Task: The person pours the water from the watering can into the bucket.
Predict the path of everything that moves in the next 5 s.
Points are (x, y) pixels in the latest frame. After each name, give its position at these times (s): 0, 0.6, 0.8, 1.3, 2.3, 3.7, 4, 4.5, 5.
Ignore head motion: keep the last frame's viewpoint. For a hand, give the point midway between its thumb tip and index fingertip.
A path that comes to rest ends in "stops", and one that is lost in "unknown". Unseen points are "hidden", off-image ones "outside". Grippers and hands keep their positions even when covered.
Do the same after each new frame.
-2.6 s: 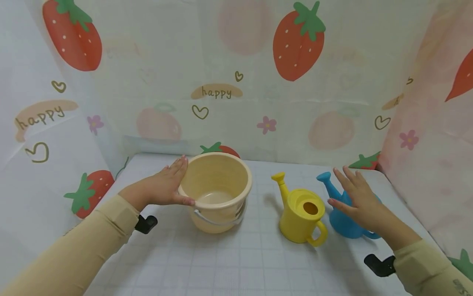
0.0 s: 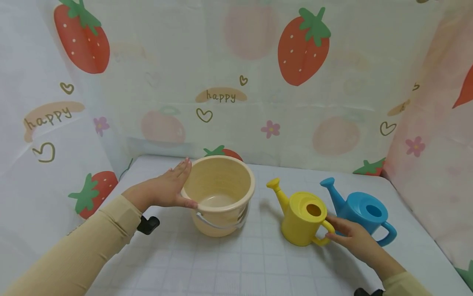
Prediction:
yellow watering can: (303, 220) (303, 219) (303, 219) (303, 220) (301, 217) (327, 184) (323, 181) (312, 170) (304, 166)
right hand: (313, 218) (313, 223) (314, 221) (313, 222) (315, 218) (343, 186) (339, 179) (330, 165) (320, 157)

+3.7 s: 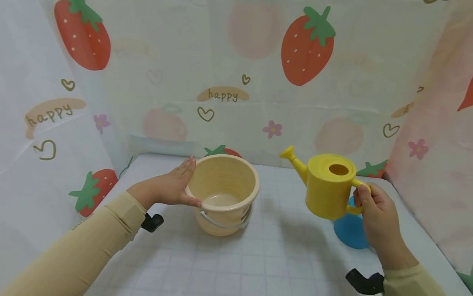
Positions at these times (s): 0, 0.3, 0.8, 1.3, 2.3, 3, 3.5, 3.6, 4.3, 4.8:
yellow watering can: (329, 187) (325, 183) (314, 172) (307, 168) (302, 162) (296, 162) (295, 163) (295, 163) (292, 164) (291, 164)
right hand: (345, 188) (342, 181) (332, 167) (322, 159) (315, 151) (304, 150) (301, 149) (301, 149) (297, 150) (296, 152)

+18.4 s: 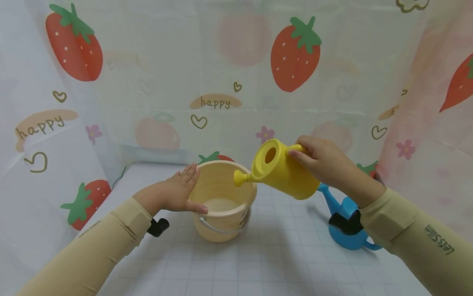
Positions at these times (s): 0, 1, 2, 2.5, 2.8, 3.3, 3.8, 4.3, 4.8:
yellow watering can: (285, 169) (285, 170) (283, 169) (282, 169) (282, 169) (282, 169) (280, 170) (280, 169) (275, 170)
right hand: (284, 157) (283, 157) (280, 156) (279, 157) (278, 157) (278, 157) (277, 158) (276, 159) (272, 159)

